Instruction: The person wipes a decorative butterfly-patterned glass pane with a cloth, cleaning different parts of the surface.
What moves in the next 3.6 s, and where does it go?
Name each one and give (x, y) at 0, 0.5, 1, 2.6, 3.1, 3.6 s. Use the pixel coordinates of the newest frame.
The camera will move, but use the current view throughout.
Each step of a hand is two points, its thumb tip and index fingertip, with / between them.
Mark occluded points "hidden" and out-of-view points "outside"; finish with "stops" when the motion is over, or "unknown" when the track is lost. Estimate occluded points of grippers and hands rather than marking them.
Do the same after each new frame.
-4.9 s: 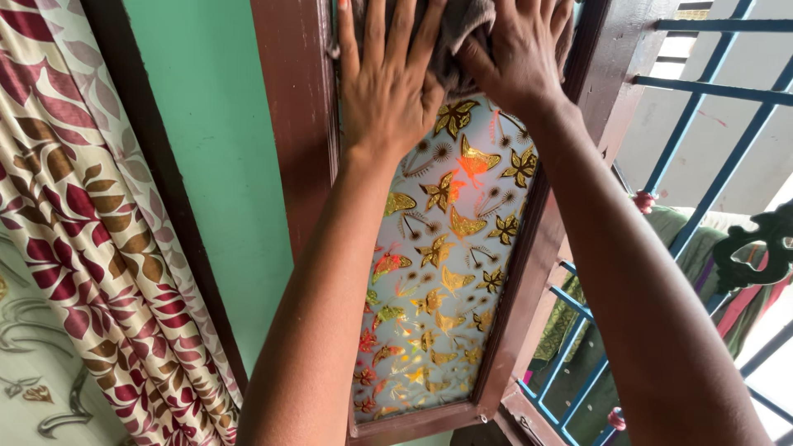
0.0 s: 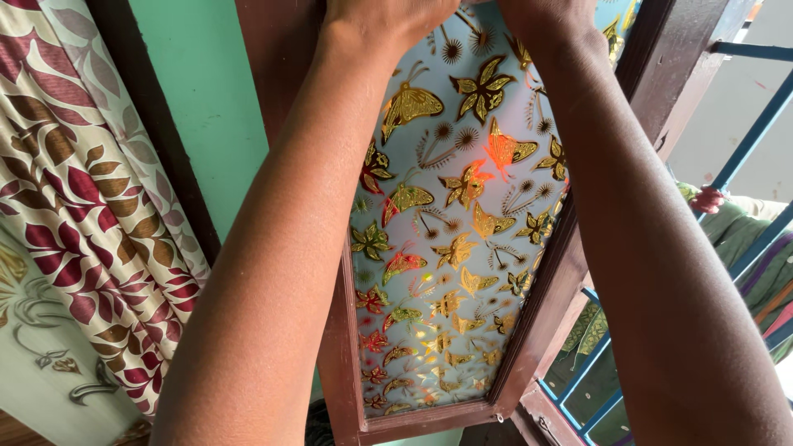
gray-brown cleaning cloth: hidden (468, 51) (463, 76) (508, 33) (510, 52) (513, 108)

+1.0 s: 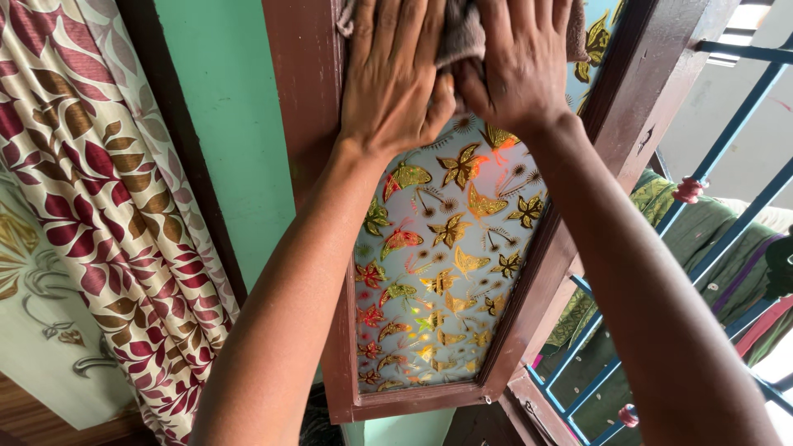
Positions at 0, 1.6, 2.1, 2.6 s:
gray-brown cleaning cloth: (461, 35) outside (507, 10) (508, 67)
left hand: (448, 79)/outside (512, 45)/outside (510, 72)/outside (517, 128)/(499, 14)

